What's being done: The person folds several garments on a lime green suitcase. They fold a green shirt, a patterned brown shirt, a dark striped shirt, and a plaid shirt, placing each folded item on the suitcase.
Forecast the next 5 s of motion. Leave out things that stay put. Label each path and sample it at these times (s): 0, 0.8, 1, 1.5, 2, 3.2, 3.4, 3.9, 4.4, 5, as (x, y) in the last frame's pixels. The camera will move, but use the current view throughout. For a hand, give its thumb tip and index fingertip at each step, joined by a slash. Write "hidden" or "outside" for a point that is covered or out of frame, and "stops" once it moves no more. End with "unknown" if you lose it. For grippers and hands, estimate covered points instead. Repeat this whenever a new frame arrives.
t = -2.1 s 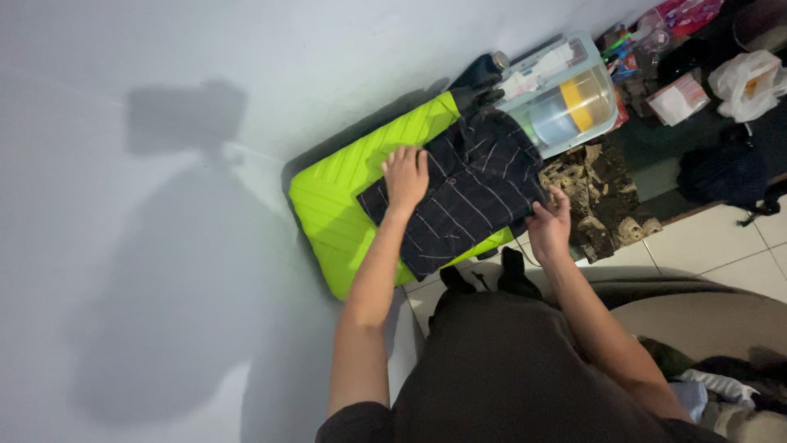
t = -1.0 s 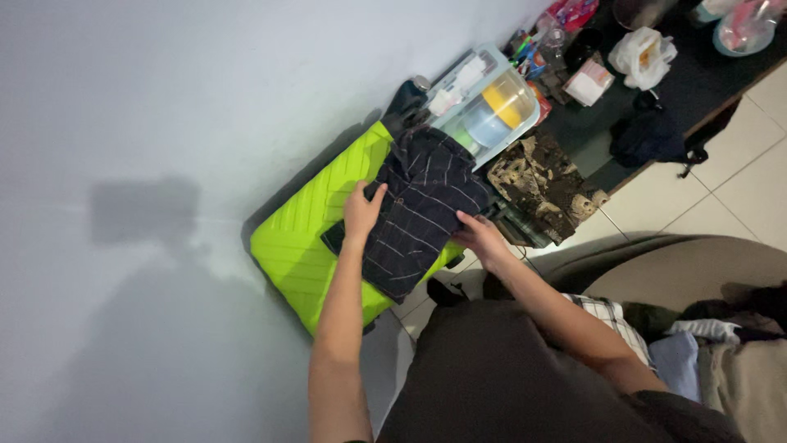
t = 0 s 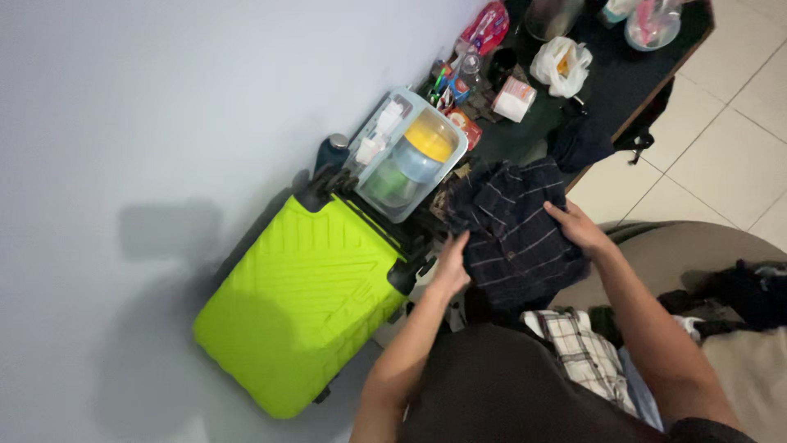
dark striped shirt: (516, 234) (524, 165) (512, 171) (488, 170) stops
white plaid shirt: (580, 357) (580, 357) (580, 357) (580, 357) (580, 357) (586, 314) (564, 291) (567, 295) (514, 255) (395, 234)
left hand: (466, 233)/(466, 222) (495, 207)/(483, 203) (494, 226)/(493, 227) (503, 216)/(495, 212) (524, 241)/(514, 224) (538, 290)/(535, 276) (552, 283)/(556, 287) (546, 302)/(553, 304) (471, 273)/(485, 270) (339, 234)/(362, 212)
right hand: (546, 202)/(540, 200) (528, 158)/(543, 132) (547, 158)/(577, 148) (550, 181)/(575, 174) (538, 250)/(529, 250) (603, 301)/(590, 297) (519, 295)/(516, 286) (571, 338)/(570, 325) (520, 276)/(522, 254) (410, 270)/(401, 250)

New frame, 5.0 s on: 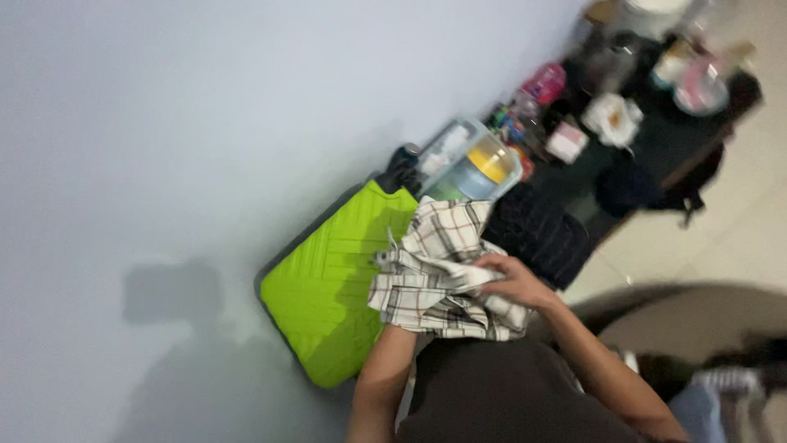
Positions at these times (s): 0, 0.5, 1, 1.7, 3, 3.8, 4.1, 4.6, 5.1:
white plaid shirt: (445, 271) (407, 270) (385, 297) (379, 299) (395, 310) (415, 326) (390, 299) (369, 315) (345, 343)
left hand: (413, 247)/(434, 231) (375, 260)/(385, 237) (350, 299)/(354, 275) (318, 340)/(316, 317) (369, 372)/(363, 361) (410, 306)/(417, 303) (342, 317)/(351, 303) (312, 344)/(317, 347) (267, 406)/(255, 392)
right hand: (478, 290)/(470, 270) (512, 272)/(518, 280) (429, 264)/(414, 261) (375, 123)/(370, 125) (405, 213)/(398, 222) (426, 321)/(425, 322) (412, 255)/(391, 257) (394, 244)/(388, 240) (421, 266)/(415, 260)

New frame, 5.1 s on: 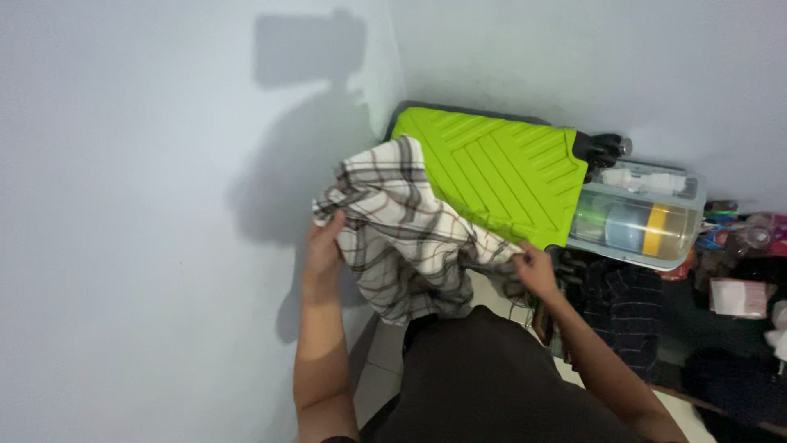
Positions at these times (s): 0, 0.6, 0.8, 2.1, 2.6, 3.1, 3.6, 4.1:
white plaid shirt: (408, 234) (439, 242) (460, 250) (479, 242) (481, 248) (496, 222) (501, 225) (505, 220)
left hand: (340, 212)/(341, 194) (302, 202)/(297, 174) (319, 194)/(316, 178) (369, 208)/(352, 219) (359, 183)/(365, 183) (393, 145)/(387, 122) (394, 149)/(386, 153) (390, 118)/(398, 128)
right hand: (514, 255)/(515, 246) (592, 232)/(594, 225) (610, 226)/(611, 221) (614, 209)/(617, 203) (619, 234)/(617, 229) (664, 174)/(667, 186) (668, 170)/(665, 179) (678, 164)/(674, 167)

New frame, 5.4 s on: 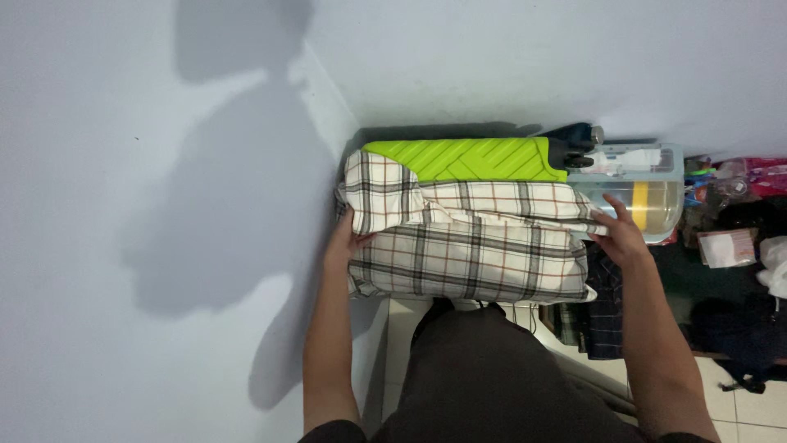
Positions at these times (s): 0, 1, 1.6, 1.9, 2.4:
left hand: (354, 206)/(368, 208) (362, 214)/(366, 200) (349, 191)/(348, 196) (350, 179)/(350, 180) (331, 172)/(340, 167)
right hand: (597, 213)/(602, 195) (619, 235)/(621, 200) (587, 253)/(595, 225) (597, 209)/(577, 218) (619, 184)/(617, 188)

